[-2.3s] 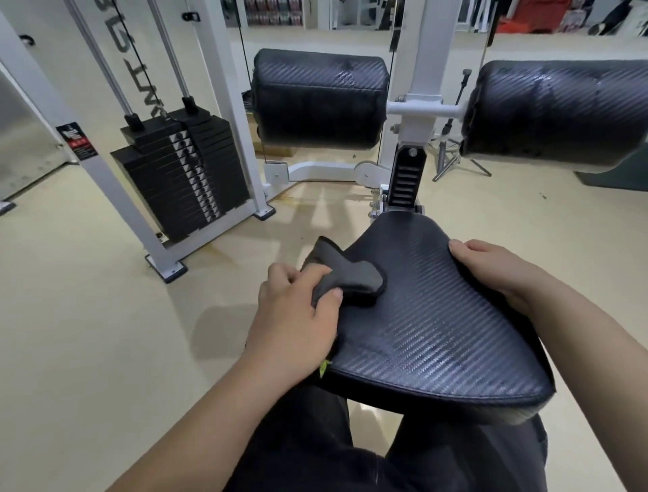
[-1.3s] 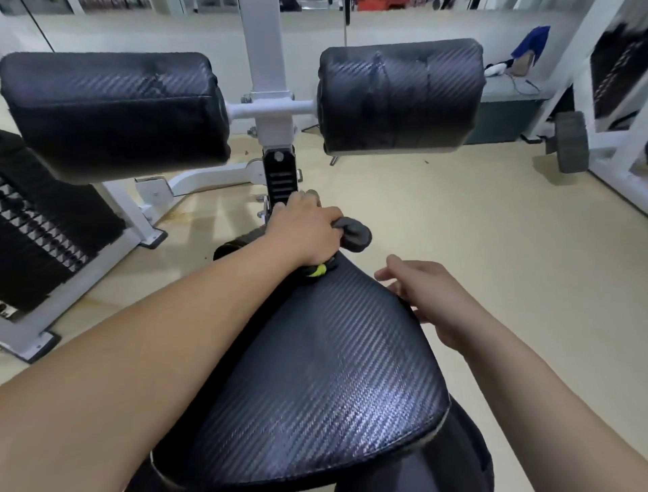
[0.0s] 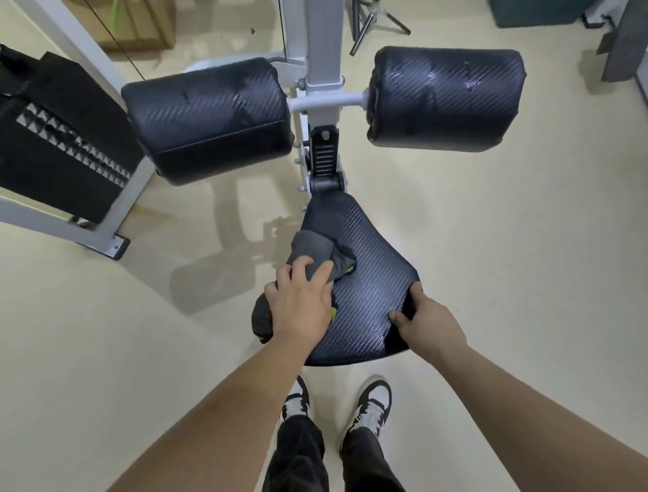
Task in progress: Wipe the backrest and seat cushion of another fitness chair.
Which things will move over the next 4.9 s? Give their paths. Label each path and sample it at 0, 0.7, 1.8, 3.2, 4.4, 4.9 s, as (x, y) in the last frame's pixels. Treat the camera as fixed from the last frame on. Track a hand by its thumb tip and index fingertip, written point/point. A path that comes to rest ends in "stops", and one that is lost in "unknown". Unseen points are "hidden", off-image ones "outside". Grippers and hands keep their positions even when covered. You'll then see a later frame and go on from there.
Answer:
grey and green cleaning cloth: (312, 262) (475, 326) (176, 48) (171, 64) (211, 59) (176, 69)
black foam roller pad: (211, 120) (211, 120) (208, 115) (227, 127) stops
left hand: (327, 285)/(328, 268) (485, 367)/(439, 250) (185, 98)/(199, 89) (163, 72)/(171, 70) (212, 64)/(224, 56) (178, 68)/(192, 63)
right hand: (394, 311)/(410, 296) (455, 278)/(405, 297) (255, 50)/(262, 52) (276, 93)/(269, 81) (259, 57)/(272, 86) (257, 77)/(270, 88)

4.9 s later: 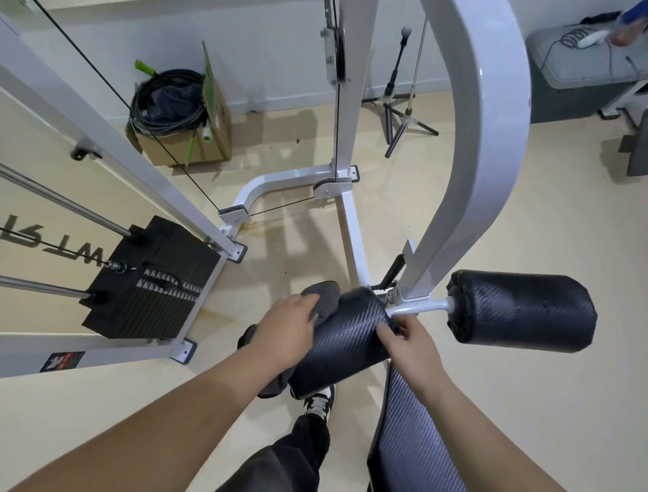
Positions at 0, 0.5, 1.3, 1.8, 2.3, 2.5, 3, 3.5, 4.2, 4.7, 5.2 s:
grey and green cleaning cloth: (307, 309) (278, 315) (343, 324) (260, 341) (343, 316) (286, 320) (361, 302) (306, 283) (424, 310) (556, 302) (526, 280)
black foam roller pad: (339, 340) (335, 339) (354, 342) (333, 339) (336, 347) (336, 339) (342, 345) (337, 339) (316, 330) stops
left hand: (311, 314)/(316, 298) (276, 316)/(278, 303) (373, 360)/(383, 331) (271, 316)/(264, 331) (344, 345)/(350, 307) (292, 331)/(284, 316) (376, 323)/(385, 297) (314, 289)/(310, 274) (434, 318)/(424, 296) (571, 309)/(540, 282) (523, 307)/(529, 285)
right hand: (377, 327)/(382, 323) (387, 352)/(386, 336) (390, 366)/(378, 349) (369, 329)/(378, 315) (370, 332)/(376, 311) (375, 354)/(381, 325) (376, 328)/(374, 312) (373, 352)/(383, 333) (421, 333)/(413, 331) (618, 316)/(613, 299) (597, 316)/(580, 299)

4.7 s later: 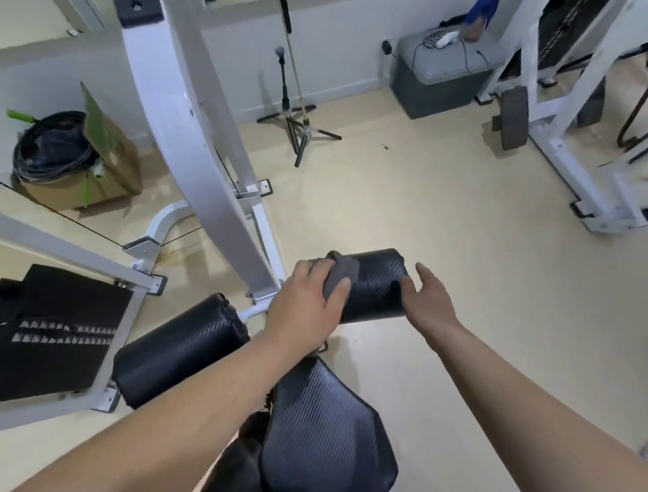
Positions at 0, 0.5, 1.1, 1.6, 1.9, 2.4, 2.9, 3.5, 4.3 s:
grey and green cleaning cloth: (339, 274) (352, 259) (334, 257) (348, 249) (358, 233) (342, 251) (321, 254) (314, 261) (321, 251)
left hand: (344, 277)/(331, 259) (350, 284)/(356, 263) (337, 275)/(337, 259) (353, 253)/(346, 249) (365, 249)/(361, 238) (354, 270)/(351, 251) (330, 269)/(327, 251) (324, 269)/(319, 263) (329, 254)/(327, 253)
right hand: (405, 276)/(414, 262) (409, 279)/(400, 267) (400, 292)/(407, 278) (395, 268)/(398, 254) (405, 304)/(410, 294) (388, 250)/(397, 242) (395, 244)/(391, 259) (408, 297)/(400, 276) (394, 295)/(400, 270)

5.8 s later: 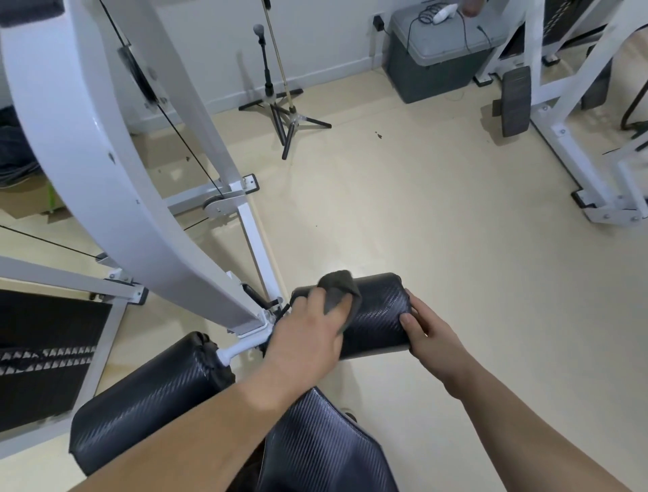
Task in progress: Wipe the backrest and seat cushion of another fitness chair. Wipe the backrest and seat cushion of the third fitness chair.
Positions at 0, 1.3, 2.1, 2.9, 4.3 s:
grey and green cleaning cloth: (337, 294) (356, 297) (399, 285) (339, 464) hidden
black foam roller pad: (354, 318) (351, 316) (350, 312) (357, 342) hidden
left hand: (334, 335)/(345, 297) (364, 337)/(374, 305) (408, 316)/(413, 297) (344, 477)/(346, 447) unknown
right hand: (406, 316)/(399, 288) (397, 348)/(404, 320) (401, 350)/(401, 307) (411, 407)/(401, 355) unknown

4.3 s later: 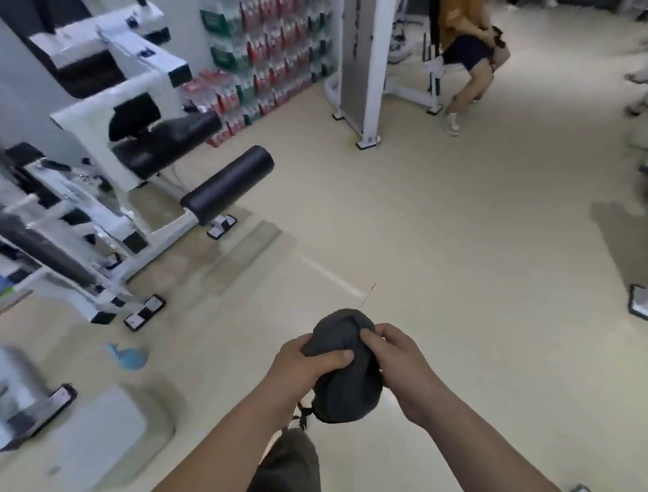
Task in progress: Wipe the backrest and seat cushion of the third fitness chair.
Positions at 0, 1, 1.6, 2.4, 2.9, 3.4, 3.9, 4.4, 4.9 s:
grey and green cleaning cloth: (346, 367) (235, 108) (212, 50) (164, 7) (128, 14) outside outside outside outside
left hand: (355, 359)/(347, 346) (224, 99)/(220, 99) (203, 33)/(201, 45) (170, 0)/outside (108, 3)/(116, 18) outside outside outside outside
right hand: (361, 334)/(361, 349) (231, 87)/(236, 90) (204, 33)/(211, 38) (159, 3)/(161, 7) outside outside outside stops

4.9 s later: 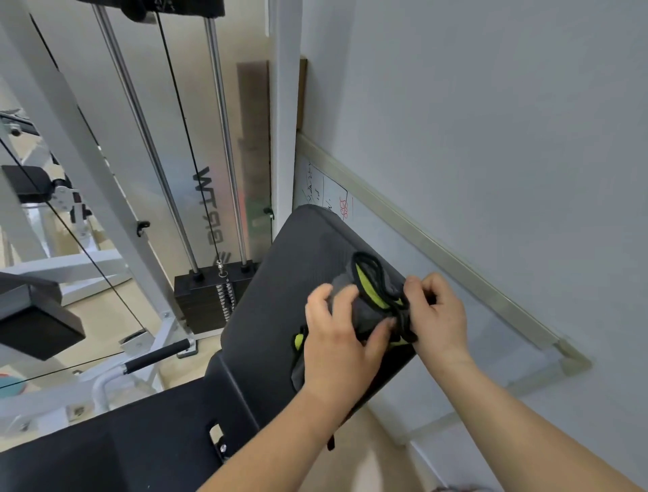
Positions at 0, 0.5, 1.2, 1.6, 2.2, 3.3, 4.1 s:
grey and green cleaning cloth: (356, 304) (310, 252) (309, 308) (317, 254) (304, 318) (266, 348) (231, 343)
left hand: (382, 319)/(354, 291) (310, 242)/(304, 216) (323, 310)/(313, 286) (317, 250)/(316, 225) (308, 308)/(299, 295) (266, 342)/(258, 327) (229, 339)/(220, 328)
right hand: (409, 279)/(422, 306) (406, 274)/(421, 306) (377, 258)/(410, 288) (353, 236)/(389, 264) (351, 241)/(388, 267) (346, 358)/(376, 357) (343, 369)/(363, 368)

